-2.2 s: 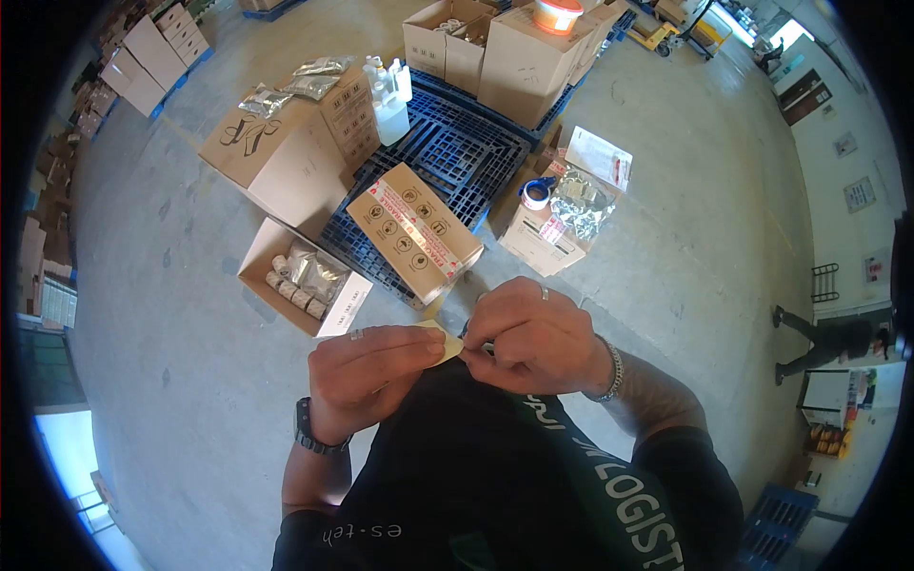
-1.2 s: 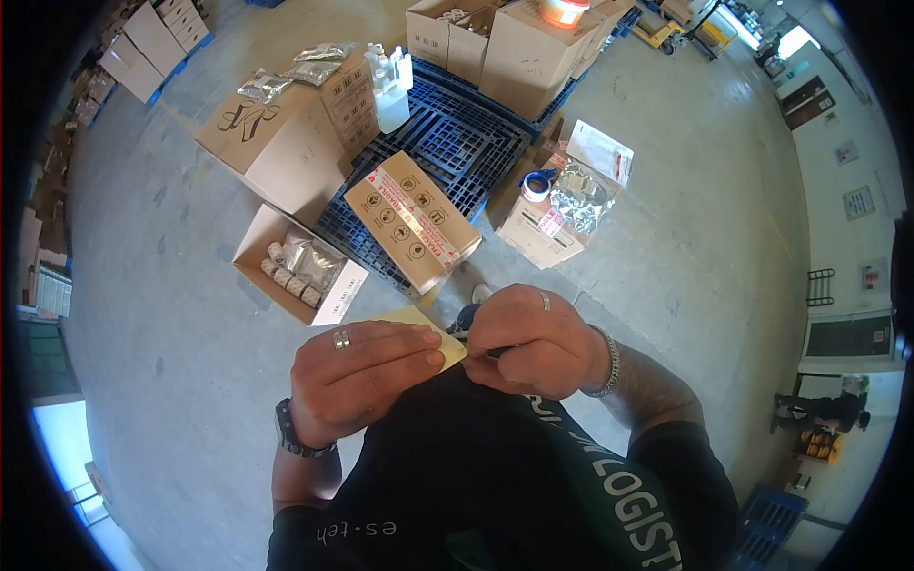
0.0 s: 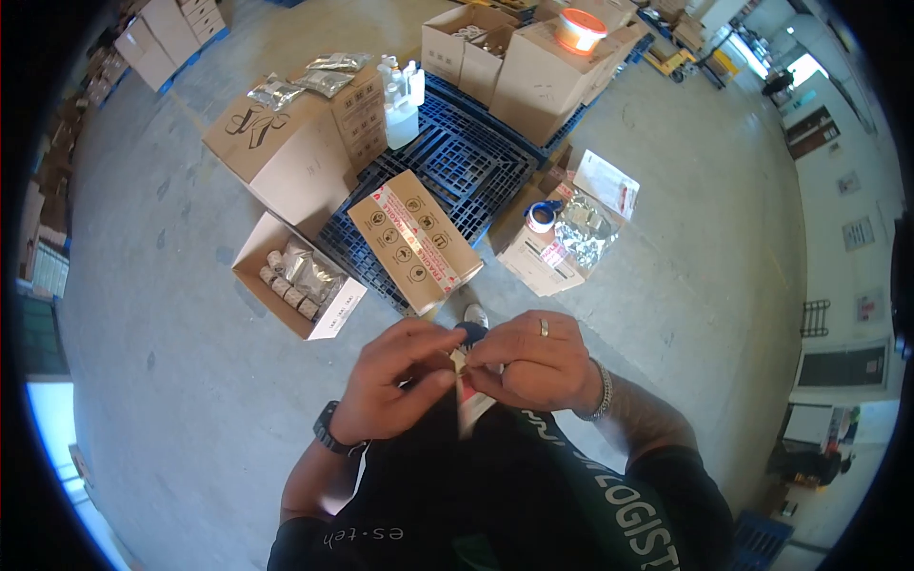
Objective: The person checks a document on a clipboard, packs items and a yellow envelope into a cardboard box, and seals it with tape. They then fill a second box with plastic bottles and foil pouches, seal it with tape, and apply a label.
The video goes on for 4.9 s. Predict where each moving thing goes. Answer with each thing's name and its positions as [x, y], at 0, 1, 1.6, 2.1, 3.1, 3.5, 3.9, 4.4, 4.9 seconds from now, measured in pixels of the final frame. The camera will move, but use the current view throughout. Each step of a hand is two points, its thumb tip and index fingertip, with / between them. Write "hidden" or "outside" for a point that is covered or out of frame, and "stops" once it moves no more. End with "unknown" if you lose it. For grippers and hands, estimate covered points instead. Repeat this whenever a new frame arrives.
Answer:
red and white label sticker: [468, 393] [416, 237] [416, 237] [416, 237] [416, 237] [416, 237] [416, 237] [414, 237] [405, 238]
yellow label backing paper: [461, 385] [433, 353] [437, 321] [418, 272] [584, 115] [584, 132] [549, 137] hidden hidden
left hand: [449, 377]/[456, 339] [416, 360]/[421, 367] [422, 325]/[423, 331] [423, 271]/[427, 275] [476, 237]/[471, 245] [461, 240]/[455, 249] [452, 238]/[449, 247] [366, 217]/[352, 209] [356, 215]/[344, 212]
right hand: [471, 364]/[511, 378] [410, 230]/[407, 220] [405, 253]/[395, 234] [412, 261]/[404, 259] [577, 113]/[582, 114] [593, 125]/[601, 120] [559, 143]/[558, 139] [480, 274]/[468, 292] [461, 258]/[446, 264]

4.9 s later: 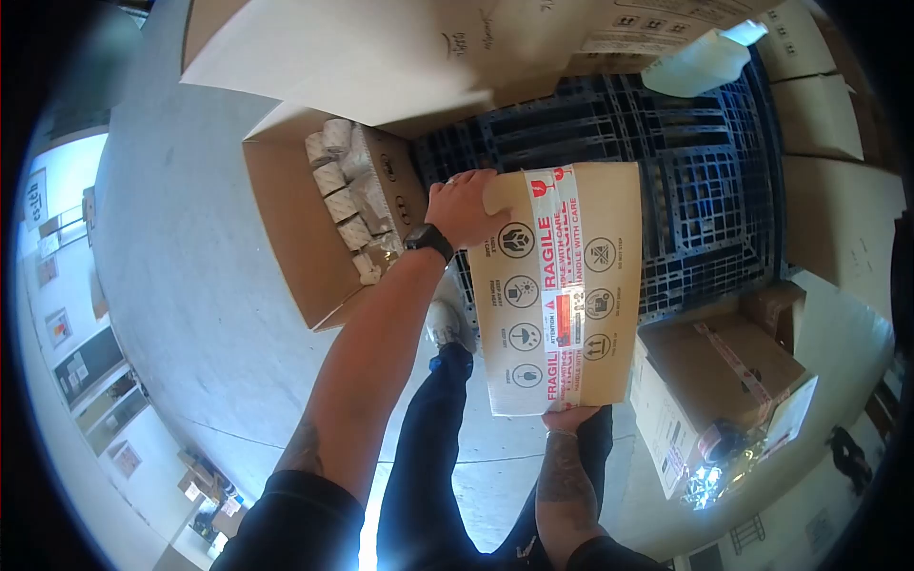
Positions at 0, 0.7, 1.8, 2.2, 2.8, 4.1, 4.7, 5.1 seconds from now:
sealed cardboard box with fragile tape: [557, 290] [560, 228] stops
open cardboard box with paper rolls and pouches: [336, 211] [352, 204] [287, 419] [416, 475] [568, 290] stops
red and white label sticker: [564, 320] [542, 243] [542, 243] hidden hidden hidden hidden hidden
left hand: [510, 213]/[489, 172] [291, 271]/[269, 267] [208, 511]/[215, 510] outside [434, 497]/[415, 463] unknown
right hand: [606, 391]/[582, 365] [457, 376]/[465, 370] [404, 529]/[442, 525] outside [773, 436]/[788, 396] unknown

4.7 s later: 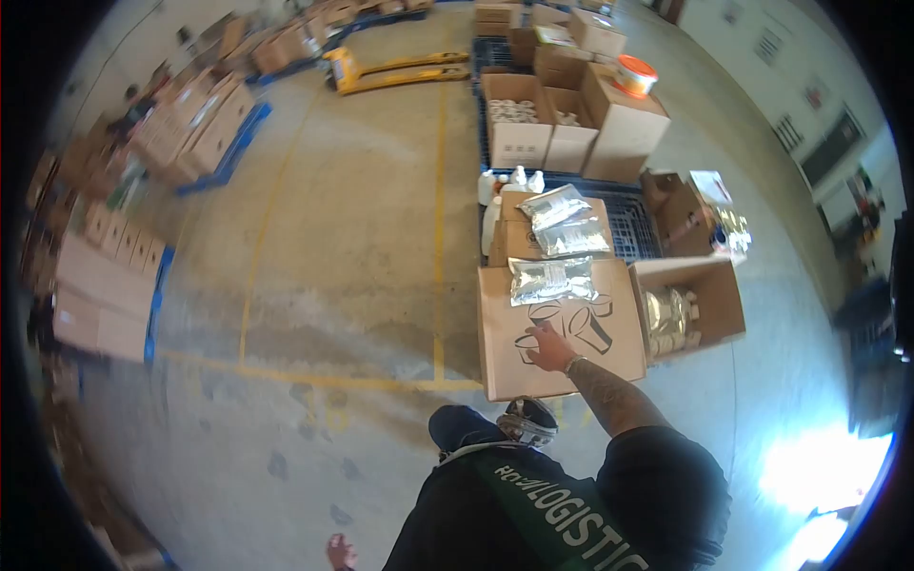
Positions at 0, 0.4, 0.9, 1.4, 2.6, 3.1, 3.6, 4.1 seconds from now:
bottle of orange liquid: hidden [490, 187] [490, 187] [490, 187] [517, 154] [566, 163] [689, 291] [666, 296]
left hand: [345, 535]/[340, 529] [271, 384]/[271, 378] [309, 241]/[313, 238] [450, 152]/[452, 153] [518, 148]/[521, 147] [564, 140]/[580, 151] [627, 292]/[632, 291] [625, 296]/[630, 294]
right hand: [530, 352]/[530, 330] [520, 335]/[529, 327] [496, 356]/[516, 362] [472, 306]/[502, 334] [458, 272]/[497, 307] [551, 172]/[593, 186] [684, 279]/[694, 299] [663, 286]/[667, 309]

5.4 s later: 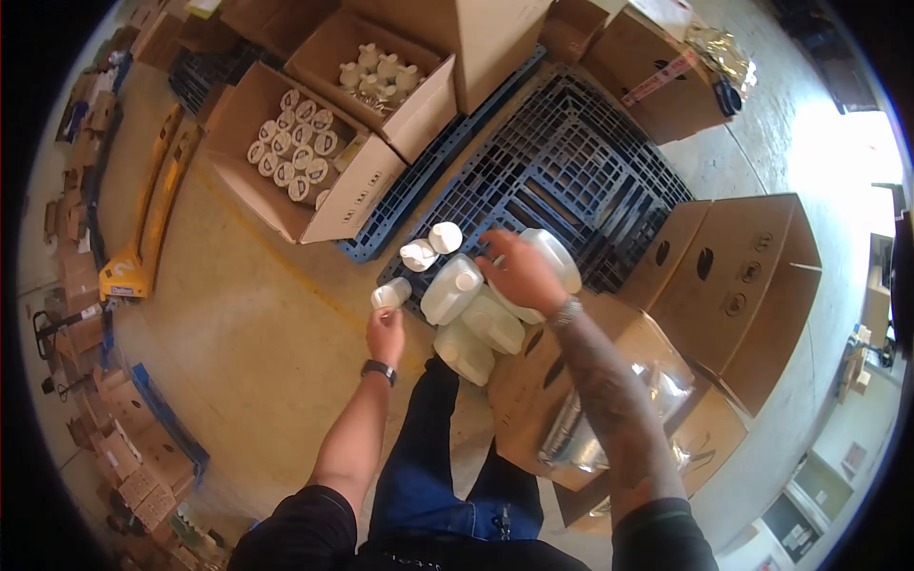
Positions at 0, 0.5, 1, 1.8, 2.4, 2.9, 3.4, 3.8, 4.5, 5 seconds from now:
white twin-neck plastic bottle: [418, 256] [412, 251] [493, 404] [779, 357] [731, 340] stops
white plastic bottle: [391, 294] [387, 293] [363, 354] [427, 497] [514, 538] [769, 488] [755, 329] [727, 349] stops
left hand: [403, 311]/[396, 309] [386, 294]/[380, 306] [364, 365]/[356, 362] [422, 509]/[408, 506] [502, 566]/[483, 565] [756, 529]/[766, 506] [622, 512]/[623, 495] [513, 499]/[502, 483] [454, 248]/[442, 251] [460, 225]/[452, 235]
right hand: [486, 265]/[488, 241] [415, 266]/[417, 259] [529, 468]/[556, 376] [776, 360]/[779, 352] [721, 340]/[720, 333] [734, 494]/[780, 469] [734, 338]/[746, 338] [714, 369]/[716, 367] [695, 421]/[712, 398] [693, 421]/[714, 401]

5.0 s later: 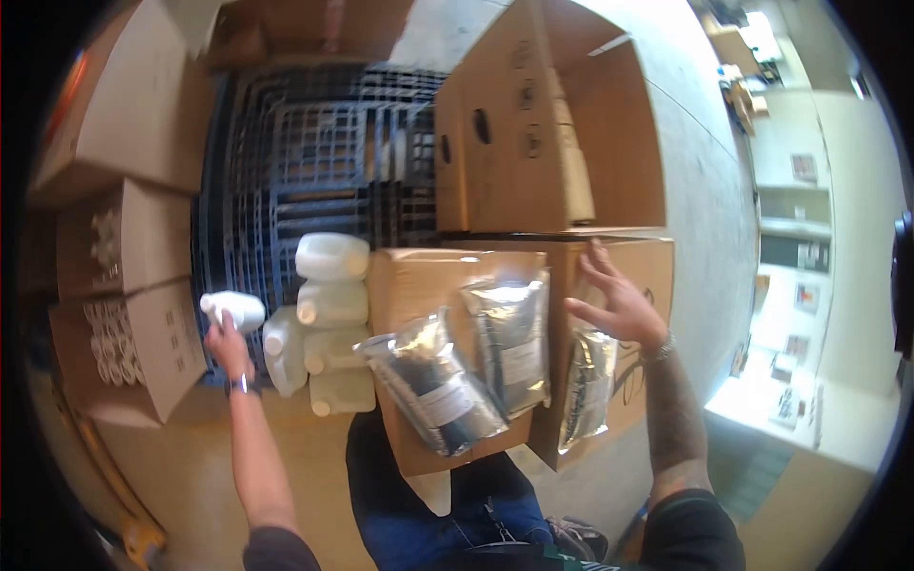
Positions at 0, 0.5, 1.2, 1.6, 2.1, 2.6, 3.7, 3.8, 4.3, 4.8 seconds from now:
white plastic bottle with printed label: [234, 310] [727, 250] [546, 180] [674, 199] stops
foil pouch with dark contents: [588, 385] [588, 385] [588, 385] [588, 385] [620, 375] [631, 154] [583, 163] stops
silver foil pouch with pale contents: [510, 340] [510, 340] [510, 340] [510, 340] [510, 340] [510, 340] [530, 366] [557, 370] [695, 178] [688, 130]
silver foil pouch with white label: [433, 385] [433, 385] [433, 385] [438, 390] [385, 373] [385, 367] [389, 366] [381, 365] [410, 374] [427, 381]
left hand: [224, 310]/[230, 320] [729, 289]/[699, 228] unknown
right hand: [570, 308]/[587, 259] [644, 291]/[738, 208] [527, 173]/[535, 162] [666, 273]/[654, 260] [665, 342]/[661, 339] [671, 160]/[657, 167] [528, 328]/[524, 307] [557, 343]/[549, 325] [699, 153]/[683, 166] [641, 208]/[622, 198]

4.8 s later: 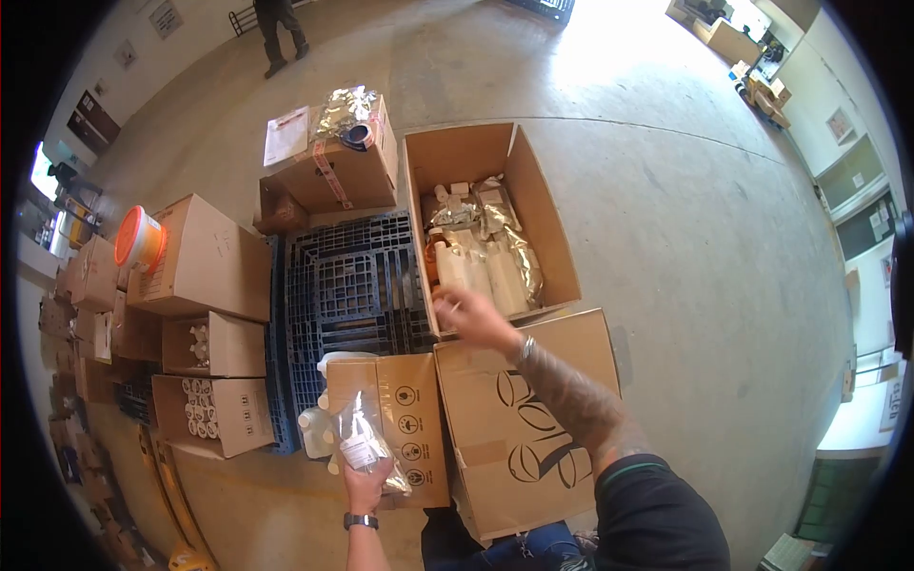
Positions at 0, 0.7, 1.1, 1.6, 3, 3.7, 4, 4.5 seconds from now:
silver foil pouch with white label: [366, 443] [510, 204] [479, 197] [479, 197] [479, 197] [479, 197] [479, 197] hidden
left hand: [393, 461]/[369, 444] [522, 435]/[494, 400] [528, 436]/[503, 403] [524, 430]/[495, 396] unknown
right hand: [434, 307]/[435, 301] [507, 169]/[505, 192] [537, 290]/[531, 285] [671, 515]/[673, 505] [744, 248]/[740, 247] [604, 21]/[602, 23] [510, 40]/[509, 46] [352, 90]/[361, 91]

